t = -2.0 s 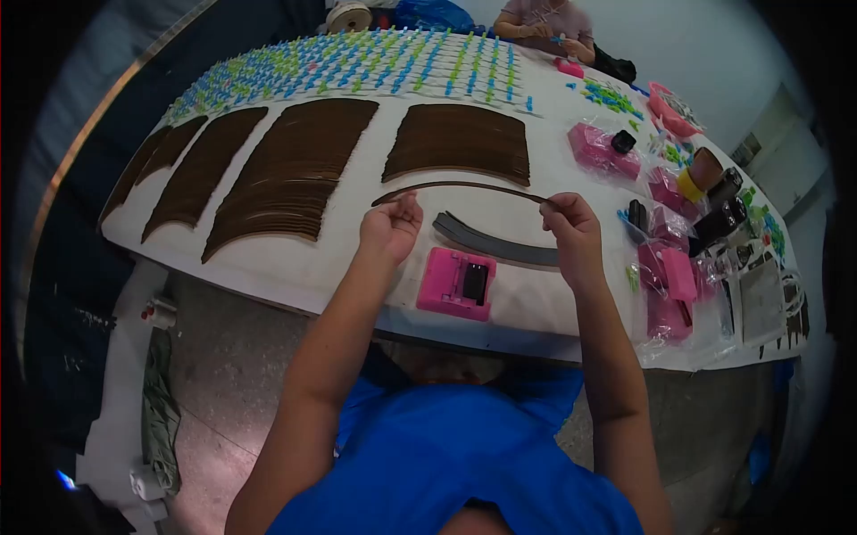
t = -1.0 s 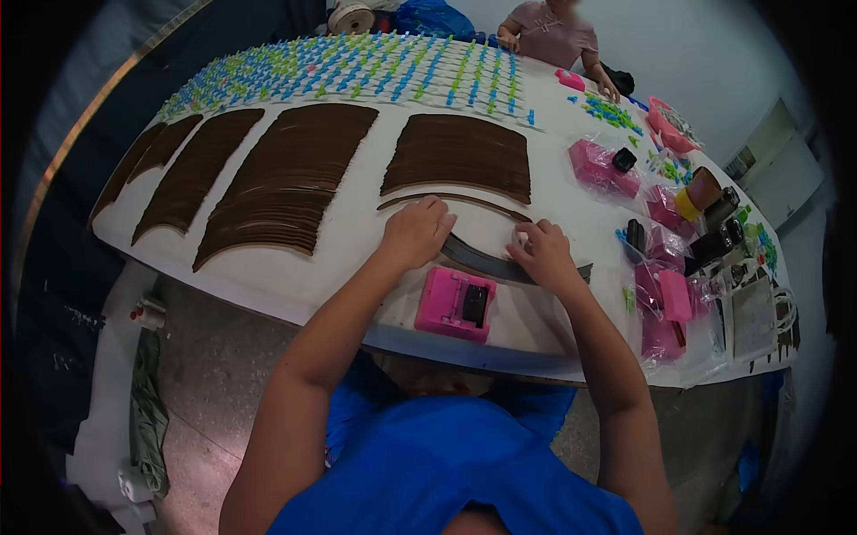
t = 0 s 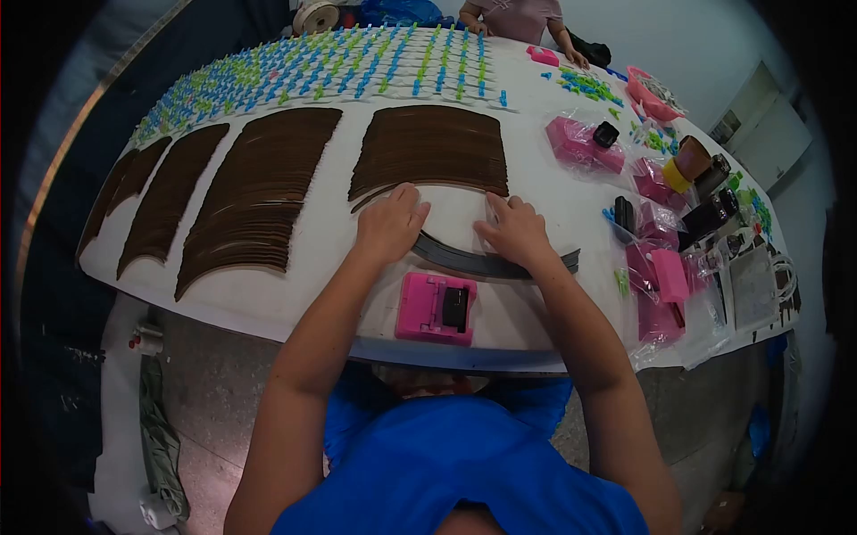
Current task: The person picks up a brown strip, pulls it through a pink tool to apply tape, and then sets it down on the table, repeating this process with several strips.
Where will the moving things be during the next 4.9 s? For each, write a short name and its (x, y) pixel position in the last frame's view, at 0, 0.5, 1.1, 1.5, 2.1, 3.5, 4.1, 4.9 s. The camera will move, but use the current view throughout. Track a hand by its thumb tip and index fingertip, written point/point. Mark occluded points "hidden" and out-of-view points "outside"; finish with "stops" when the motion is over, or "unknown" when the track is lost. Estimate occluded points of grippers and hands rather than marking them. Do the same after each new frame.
curved brown strip: hidden hidden hidden hidden hidden (378, 249) (380, 203) (355, 236)
left hand: (424, 205)/(414, 197) (420, 208)/(407, 202) (391, 226)/(382, 213) (390, 226)/(382, 214) (388, 223)/(377, 210) (423, 277)/(423, 274) (417, 277)/(424, 279) (404, 279)/(414, 280)
right hand: (480, 226)/(493, 196) (481, 226)/(493, 195) (478, 225)/(492, 194) (479, 226)/(493, 195) (522, 282)/(523, 266) (510, 282)/(514, 277) (455, 294)/(451, 283) (465, 298)/(459, 288)

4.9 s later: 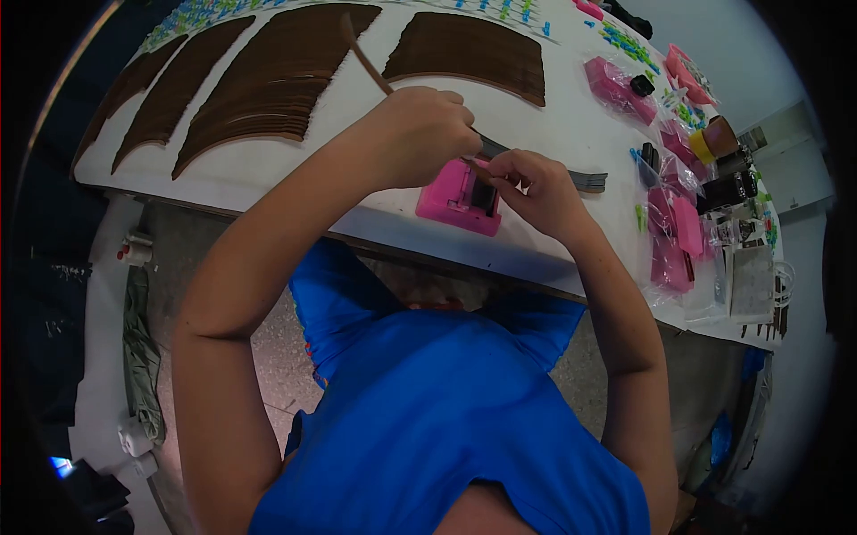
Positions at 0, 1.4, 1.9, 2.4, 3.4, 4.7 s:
curved brown strip: (395, 98) (503, 188) (539, 200) (596, 180) (544, 114) (468, 86)
left hand: (441, 147)/(452, 150) (460, 178)/(477, 177) (467, 178)/(482, 177) (500, 181)/(513, 174) (418, 118)/(423, 110) (448, 109)/(440, 114)
right hand: (498, 183)/(495, 170) (607, 235)/(600, 225) (627, 243)/(625, 236) (696, 203)/(693, 190) (665, 199)/(648, 183) (536, 120)/(538, 117)

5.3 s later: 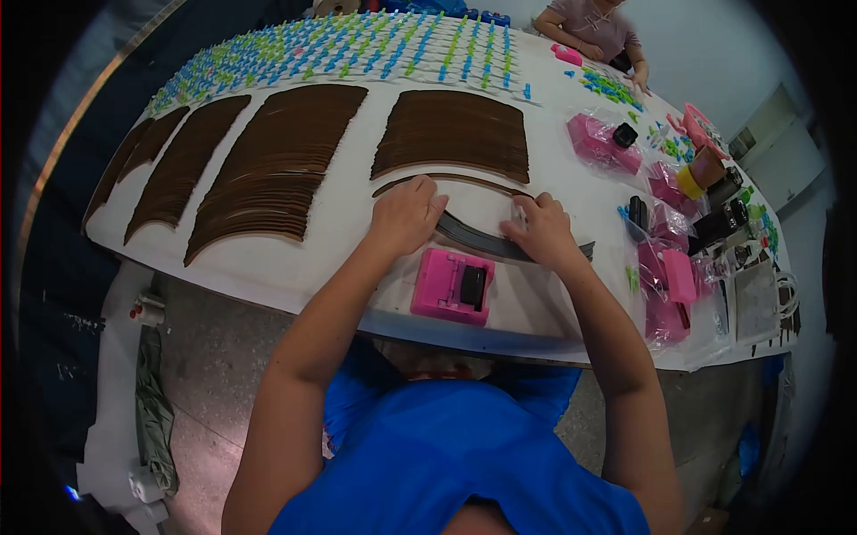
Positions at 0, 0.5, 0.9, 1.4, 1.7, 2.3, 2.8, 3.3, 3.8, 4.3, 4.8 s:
curved brown strip: hidden hidden hidden hidden hidden hidden hidden hidden hidden (484, 249) (412, 226)
left hand: (444, 199)/(430, 198) (441, 191)/(428, 186) (449, 194)/(435, 190) (456, 193)/(446, 181) (456, 192)/(445, 176) (451, 192)/(441, 184) (410, 209)/(397, 200) (411, 209)/(397, 196) (408, 206)/(395, 193) (435, 215)/(429, 208) (461, 251)/(461, 249)
right hand: (507, 227)/(517, 203) (495, 212)/(511, 185) (494, 214)/(512, 185) (496, 215)/(513, 188) (495, 216)/(514, 189) (495, 215)/(513, 188) (496, 215)/(516, 186) (524, 234)/(529, 209) (546, 267)/(551, 261) (558, 261)/(563, 258) (526, 267)/(533, 259)

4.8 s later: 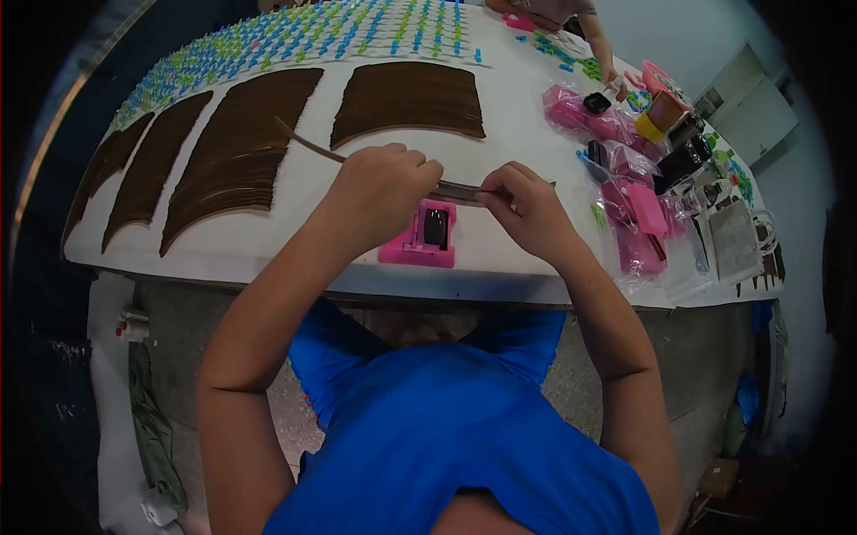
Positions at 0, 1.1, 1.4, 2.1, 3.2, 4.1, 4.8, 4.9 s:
curved brown strip: (368, 170) (371, 123) (338, 159) (352, 210) (484, 226) (539, 159) (461, 152) (457, 140)
left hand: (417, 186)/(417, 185) (406, 190)/(409, 193) (392, 200)/(398, 200) (400, 220)/(414, 215) (416, 222)/(427, 220) (458, 215)/(463, 202) (346, 185)/(352, 175) (340, 184)/(347, 173)
right hand: (484, 198)/(489, 190) (433, 221)/(430, 208) (448, 222)/(442, 210) (470, 229)/(456, 223) (584, 246)/(580, 239) (645, 121)/(638, 108) (596, 199)/(578, 181) (578, 194)/(568, 168)

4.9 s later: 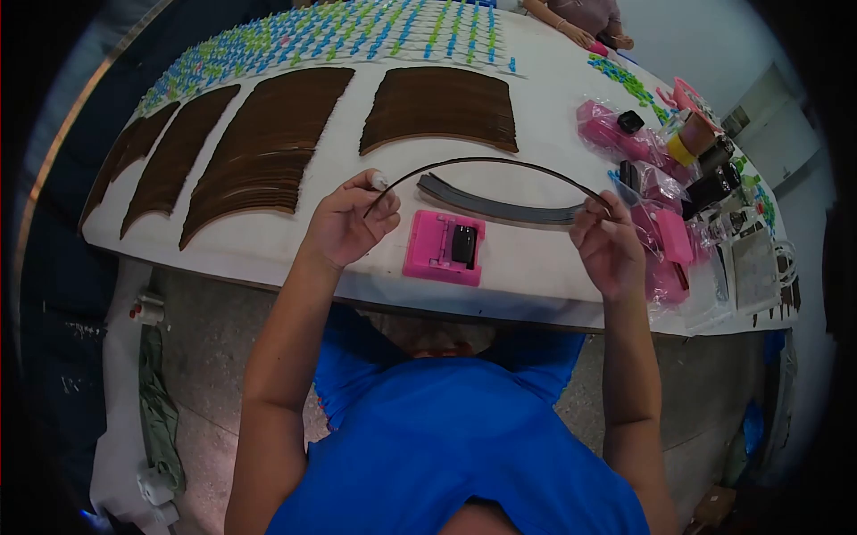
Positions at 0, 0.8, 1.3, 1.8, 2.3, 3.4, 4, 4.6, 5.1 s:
curved brown strip: (493, 159) (444, 146) (439, 150) (444, 150) (441, 141) (435, 139) (438, 138) (441, 138) hidden
left hand: (368, 195)/(376, 185) (381, 168)/(387, 160) (426, 180)/(419, 176) (435, 171)/(424, 165) (436, 163)/(422, 156) (409, 174)/(395, 168) stops
right hand: (611, 223)/(602, 194) (536, 157)/(535, 153) (511, 172)/(516, 164) (497, 195)/(508, 176) (489, 181)/(502, 159) (490, 180)/(501, 156) (489, 180)/(503, 156) (613, 179)/(649, 182) (729, 207)/(753, 214)

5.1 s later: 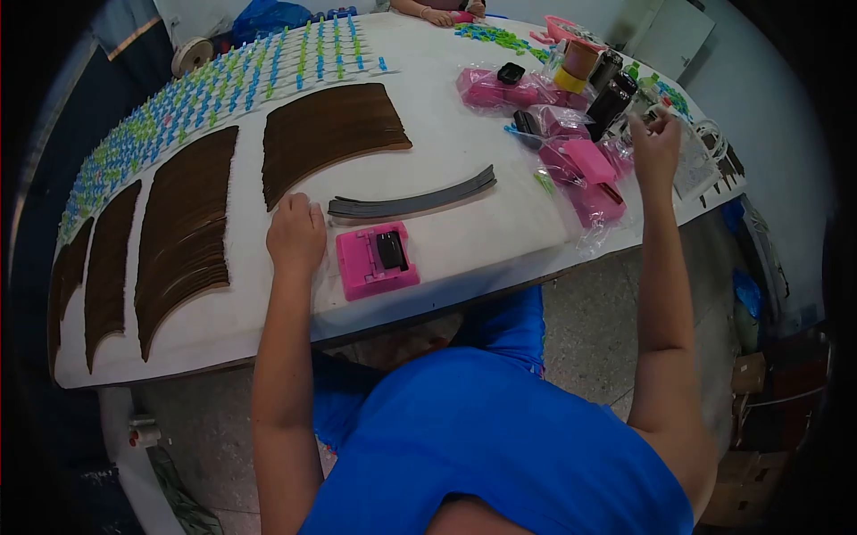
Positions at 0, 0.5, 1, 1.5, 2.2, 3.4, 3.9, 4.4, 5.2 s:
curved brown strip: hidden hidden hidden (418, 205) (345, 210) (291, 184) (274, 208) (310, 263) (313, 264)
stack of gray curved strips: (415, 203) (412, 204) (416, 204) (422, 210) (439, 225) stops
left hand: (315, 206)/(306, 207) (325, 207)/(325, 200) (333, 221)/(345, 202) (352, 220)/(361, 207) (409, 204)/(402, 199) (350, 230)/(351, 233) (336, 238)/(344, 237) (355, 257)/(364, 247) (356, 260)/(368, 248)
right hand: (631, 112)/(658, 109) (483, 194)/(478, 170) (493, 192)/(478, 179) (488, 203)/(481, 193) (439, 188)/(441, 183) (388, 241)/(380, 234) (392, 240)/(382, 234) (420, 238)/(401, 239) (426, 240)/(408, 239)

